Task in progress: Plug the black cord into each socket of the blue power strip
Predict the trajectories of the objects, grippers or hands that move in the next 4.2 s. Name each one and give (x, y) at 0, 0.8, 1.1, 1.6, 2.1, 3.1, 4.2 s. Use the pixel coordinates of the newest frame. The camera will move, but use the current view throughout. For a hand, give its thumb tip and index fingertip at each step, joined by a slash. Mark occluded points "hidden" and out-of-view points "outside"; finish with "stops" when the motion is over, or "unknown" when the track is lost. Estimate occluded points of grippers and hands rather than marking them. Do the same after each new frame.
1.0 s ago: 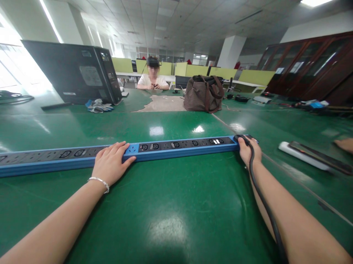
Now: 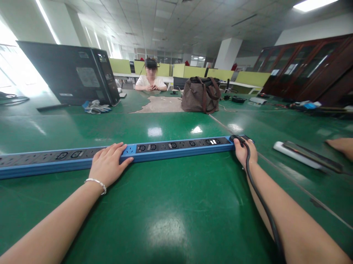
black power cord plug: (234, 139) (234, 139) (234, 138) (234, 138) (231, 136) (226, 139) (226, 139)

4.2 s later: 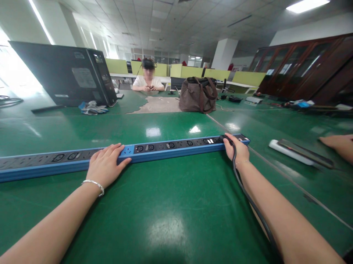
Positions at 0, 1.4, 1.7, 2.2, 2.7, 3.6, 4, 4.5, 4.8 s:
black power cord plug: (223, 138) (225, 132) (201, 139) (200, 139) (199, 140) (199, 141) (200, 140) (207, 137) (178, 144)
right hand: (225, 140)/(226, 135) (228, 132)/(228, 131) (203, 137)/(202, 133) (202, 139)/(201, 134) (200, 142)/(200, 136) (200, 143)/(199, 137) (201, 142)/(200, 139) (212, 135)/(209, 134) (182, 144)/(179, 137)

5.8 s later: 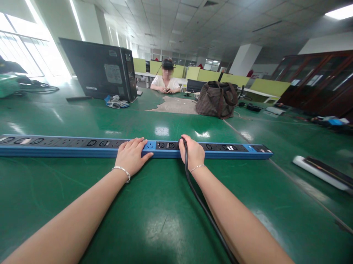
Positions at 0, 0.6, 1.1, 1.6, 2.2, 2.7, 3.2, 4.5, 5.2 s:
right hand: (182, 140)/(181, 137) (181, 146)/(180, 140) stops

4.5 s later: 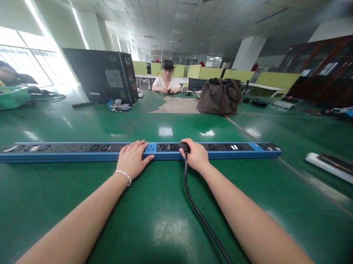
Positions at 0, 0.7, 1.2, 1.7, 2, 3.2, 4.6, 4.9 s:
black power cord plug: (184, 147) (184, 146) (184, 145) (201, 127) (187, 140) (143, 143) (150, 149) (151, 147)
left hand: (152, 155)/(148, 144) (152, 155)/(148, 144) (152, 155)/(148, 144) (152, 155)/(148, 143) (152, 154)/(148, 143) (143, 146)/(144, 138) (153, 150)/(154, 144) (153, 152)/(154, 144)
right hand: (181, 148)/(181, 143) (181, 148)/(181, 143) (181, 147)/(181, 142) (197, 132)/(198, 125) (182, 143)/(186, 134) (173, 153)/(168, 146) (172, 155)/(167, 149) (172, 156)/(167, 148)

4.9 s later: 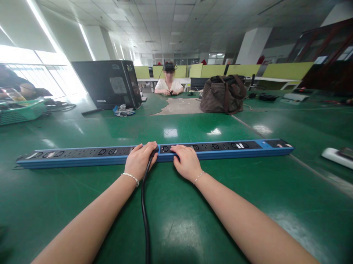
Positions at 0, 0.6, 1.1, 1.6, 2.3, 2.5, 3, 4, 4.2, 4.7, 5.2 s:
black power cord plug: (154, 150) (154, 150) (154, 149) (145, 141) (119, 145) (118, 145) (119, 147) (122, 150) stops
left hand: (156, 154)/(157, 146) (156, 154)/(157, 147) (155, 153)/(156, 146) (147, 145)/(146, 139) (118, 148)/(117, 142) (118, 149)/(117, 142) (119, 151)/(117, 144) (124, 154)/(121, 146) (124, 153)/(122, 146) (125, 157)/(122, 146) (123, 153)/(121, 145)
right hand: (175, 157)/(170, 150) (171, 157)/(175, 144) stops

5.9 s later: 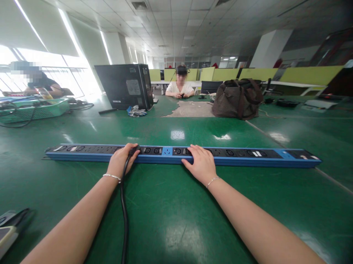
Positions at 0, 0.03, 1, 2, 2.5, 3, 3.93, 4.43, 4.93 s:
black power cord plug: (135, 150) (135, 150) hidden (83, 144) (84, 144) (85, 145) (87, 147) stops

